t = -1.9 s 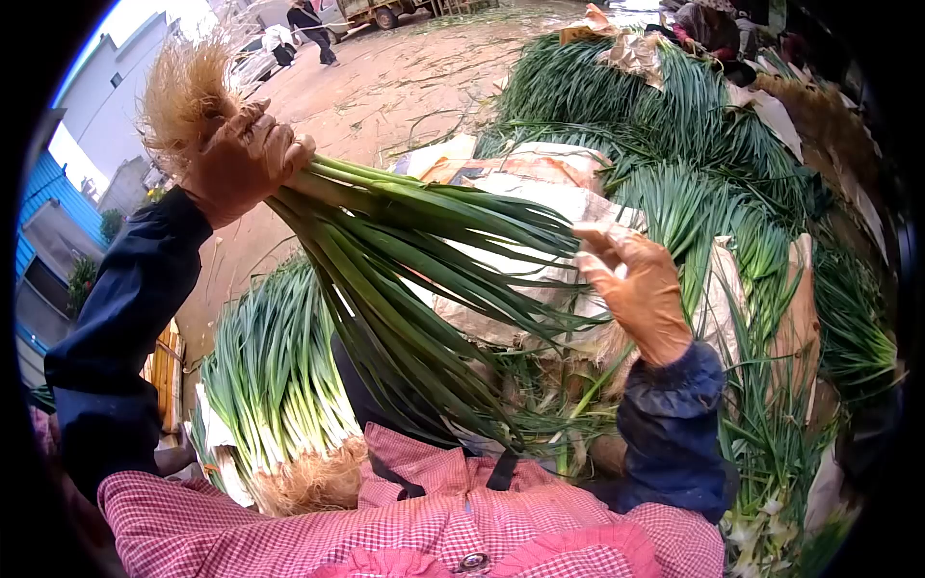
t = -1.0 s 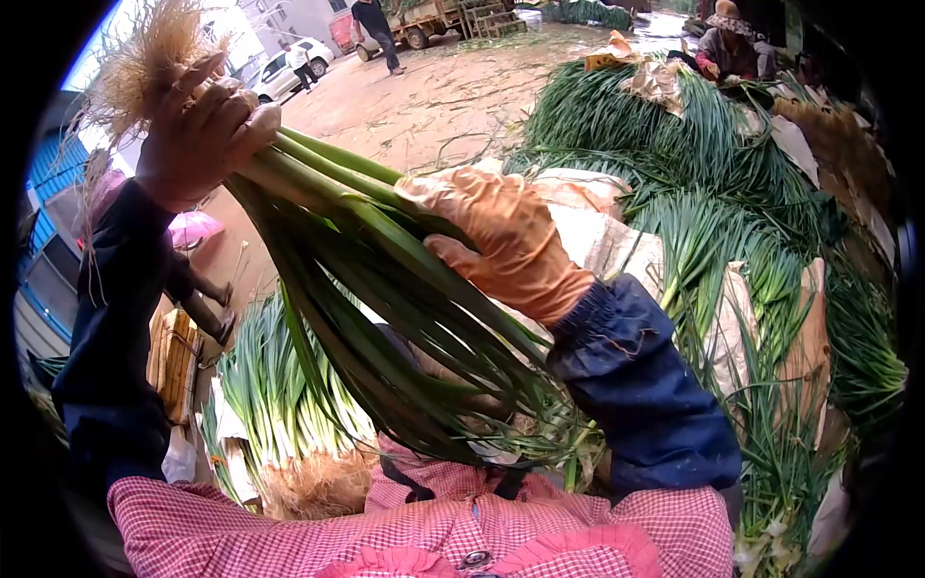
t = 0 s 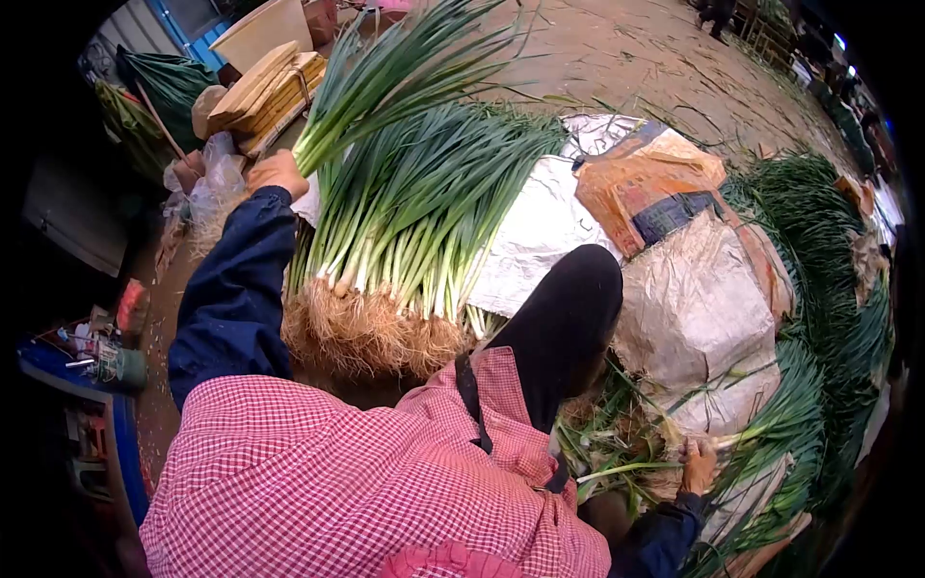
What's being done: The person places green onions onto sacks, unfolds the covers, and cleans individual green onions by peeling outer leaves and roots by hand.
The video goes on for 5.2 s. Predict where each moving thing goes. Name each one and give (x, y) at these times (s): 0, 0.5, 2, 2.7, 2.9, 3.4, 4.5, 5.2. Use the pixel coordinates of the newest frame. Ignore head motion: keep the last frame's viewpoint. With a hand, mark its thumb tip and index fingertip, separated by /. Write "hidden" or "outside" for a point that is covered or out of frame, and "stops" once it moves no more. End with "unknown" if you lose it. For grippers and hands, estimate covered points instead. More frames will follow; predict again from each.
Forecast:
large bunch of cleaned green onions: (354, 101) (377, 207) (384, 167) (409, 264) (384, 271) (251, 242) (362, 172) (362, 172)
white woven sack: (538, 238) (538, 238) (487, 166) (473, 177) (447, 185) (314, 163) (404, 169) (404, 169)
left hand: (297, 186)/(286, 168) (354, 242)/(328, 236) (370, 158)/(372, 149) (357, 325)/(377, 338) (374, 342)/(403, 347) (269, 341)/(287, 336) (255, 346)/(267, 341) (643, 276)/(631, 275)
right hand: (694, 439)/(689, 439) (700, 346)/(696, 339) (433, 155)/(450, 163) (478, 180)/(477, 177) (400, 168)/(396, 156) (230, 120)/(231, 130) (628, 153)/(628, 152) (670, 431)/(683, 435)

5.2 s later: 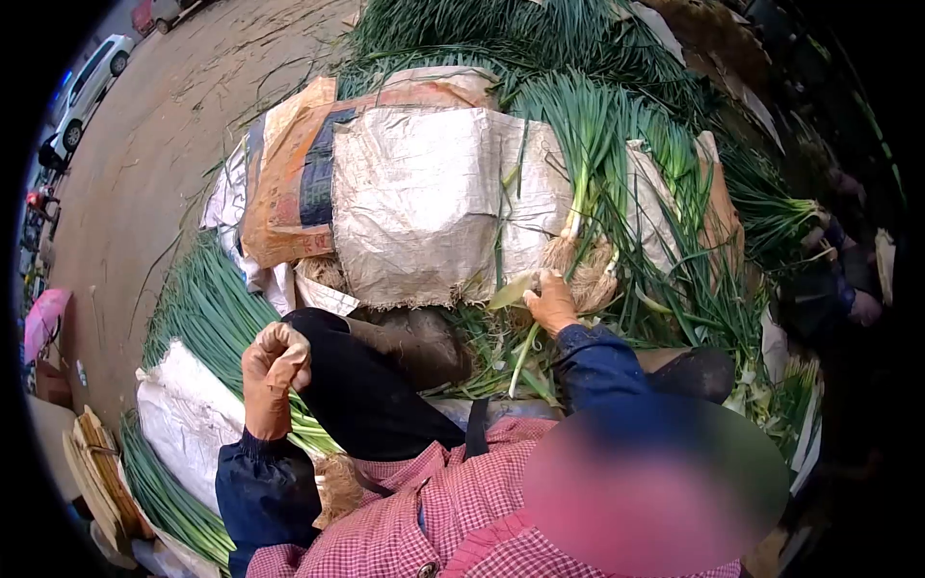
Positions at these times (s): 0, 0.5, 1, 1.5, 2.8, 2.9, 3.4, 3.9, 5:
clump of onion leaf scraps: (506, 354) (506, 354) (506, 354) (506, 354) (612, 339) (606, 344) (632, 346) (657, 328) (689, 342)
left hand: (303, 341)/(299, 353) (513, 293)/(518, 252) (513, 321)/(467, 315) (518, 355)/(468, 356) (606, 332)/(600, 348) (571, 350)/(566, 356) (602, 306)/(624, 272) (628, 284)/(612, 279) (524, 352)/(513, 335)
right hand: (526, 292)/(539, 276) (648, 223)/(680, 204) (689, 409)/(689, 398) (657, 350)/(670, 316) (638, 339)/(637, 321) (643, 343)/(650, 329) (667, 355)/(685, 337) (667, 354)/(679, 337) (783, 409)/(797, 403)

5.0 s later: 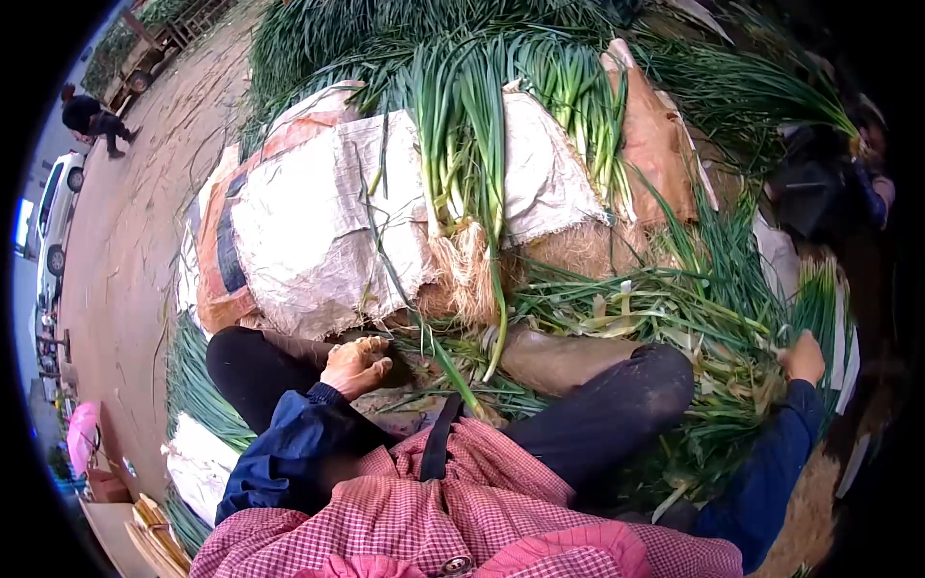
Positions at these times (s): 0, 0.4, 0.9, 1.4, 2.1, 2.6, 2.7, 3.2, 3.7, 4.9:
small bunch of green onions: (437, 173) (431, 153) (361, 238) (376, 237) (385, 240) (380, 241) (363, 244) (413, 243) (405, 216) (405, 254)
left hand: (389, 366)/(385, 348) (419, 384)/(425, 357) (353, 325)/(350, 308) (371, 333)/(377, 324) (372, 340)/(386, 322) (361, 340)/(390, 336) (359, 338)/(374, 328) (409, 369)/(395, 353) (411, 315)/(400, 306) (398, 356)/(395, 341)
right hand: (783, 351)/(803, 339) (410, 227)/(428, 215) (370, 279)/(376, 278) (383, 254)/(387, 257) (402, 261)/(400, 264) (430, 282)/(414, 283) (486, 275)/(471, 277) (406, 247)/(410, 250) (521, 305)/(512, 295) (397, 330)/(411, 328)

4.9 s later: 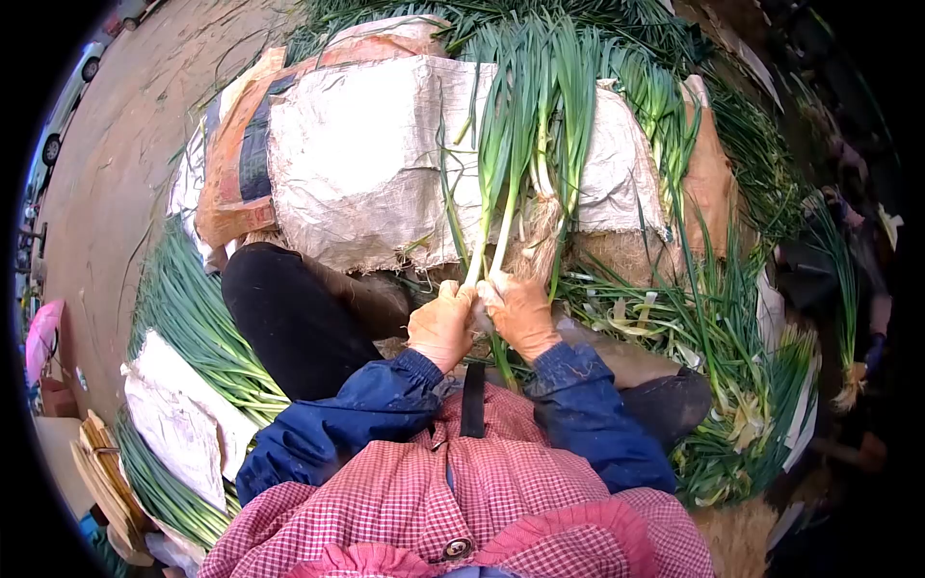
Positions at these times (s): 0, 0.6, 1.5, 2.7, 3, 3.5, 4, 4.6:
small bunch of green onions: (496, 210) (474, 210) (470, 186) (481, 200) (473, 199) (433, 184) (411, 152) (425, 175)
bunch of unpeeled green onions: (556, 152) (556, 152) (556, 152) (556, 152) (556, 152) (556, 152) (556, 152) (530, 146)
left hand: (469, 316)/(471, 299) (468, 301)/(478, 300) (474, 285)/(479, 279) (478, 301)/(491, 291) (467, 297)/(475, 284) (437, 300)/(445, 268) (425, 278)/(435, 269) (443, 281)/(446, 283)
right hand: (479, 288)/(488, 289) (476, 276)/(467, 274) (488, 223)/(488, 216) (582, 250)/(575, 242) (589, 264)/(573, 258) (583, 244)/(588, 242) (490, 311)/(496, 279) (526, 211)/(560, 180)

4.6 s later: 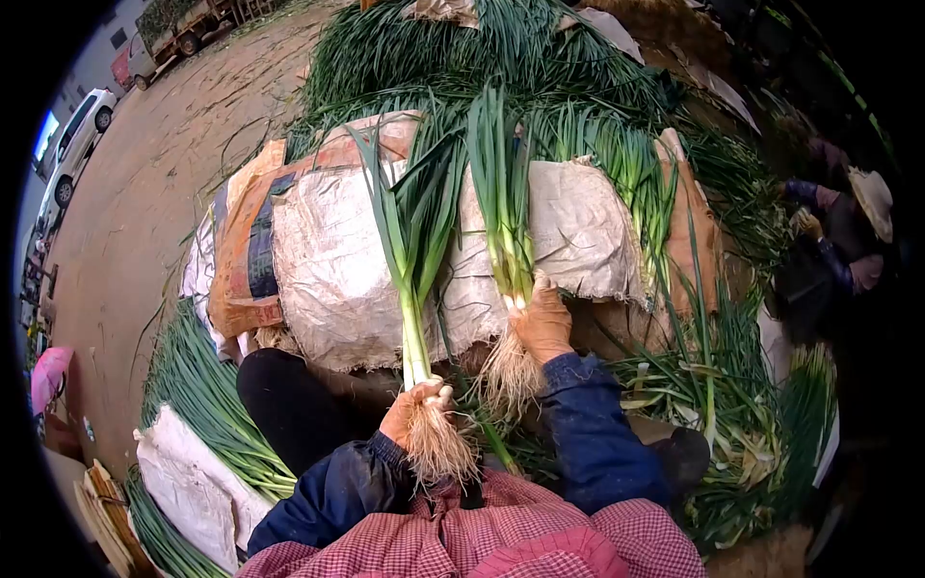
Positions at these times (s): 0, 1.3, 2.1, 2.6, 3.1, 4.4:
small bunch of green onions: (412, 289) (444, 308) (444, 315) (442, 317) (449, 319) (428, 315)
bunch of unpeeled green onions: (509, 246) (506, 266) stops
left hand: (434, 383)/(437, 385) (456, 409)/(477, 397) (457, 405)/(464, 394) (460, 405)/(462, 396) (462, 411)/(479, 402) (444, 401)/(470, 378)
right hand: (509, 309)/(538, 276) (480, 323)/(467, 324) (466, 365)/(482, 362) (459, 352)/(465, 347) (476, 359)/(478, 348) (539, 328)/(553, 321)

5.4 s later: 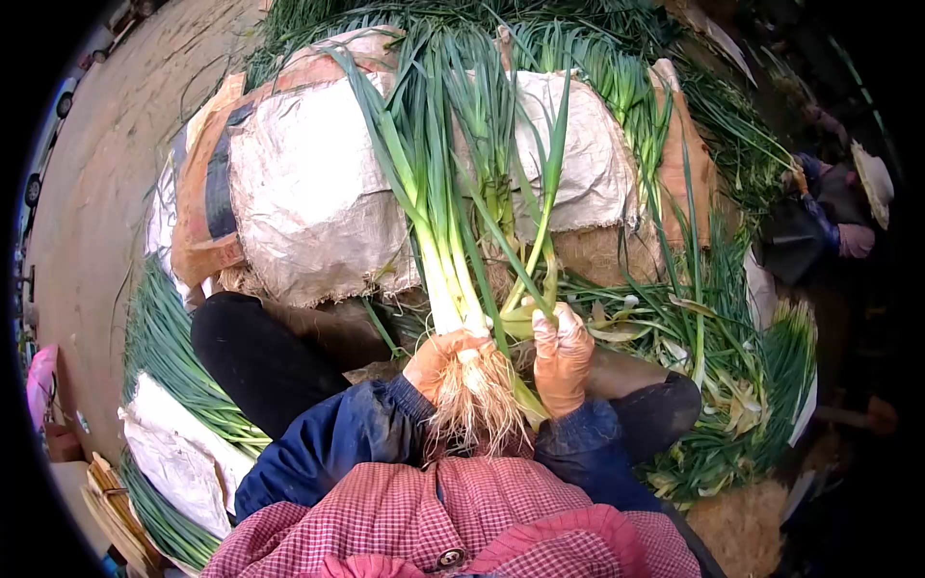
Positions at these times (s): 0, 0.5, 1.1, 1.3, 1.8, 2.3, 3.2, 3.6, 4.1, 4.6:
small bunch of green onions: (441, 246) (430, 221) (402, 185) (409, 232) (407, 228) (398, 224) (384, 225) (405, 228) (421, 247) (435, 232)
bunch of unpeeled green onions: (494, 173) (494, 173) (494, 173) (494, 173) (494, 173) (494, 173) (492, 174) (501, 206) (486, 230) (490, 222)
left hand: (478, 339)/(486, 340) (463, 343)/(471, 343) (422, 280)/(449, 277) (433, 310)/(462, 304) (446, 336)/(458, 333) (464, 311)/(467, 324) (405, 343)/(441, 300) (435, 339)/(467, 311) (439, 341)/(468, 321) (458, 330)/(483, 317)
right hand: (541, 318)/(538, 310) (480, 293)/(474, 297) (695, 336)/(718, 321) (528, 284)/(536, 242) (496, 335)/(494, 331) (508, 316)/(498, 323) (508, 234)/(519, 226) (504, 255)/(492, 254) (533, 261)/(520, 265) (503, 233)/(487, 244)

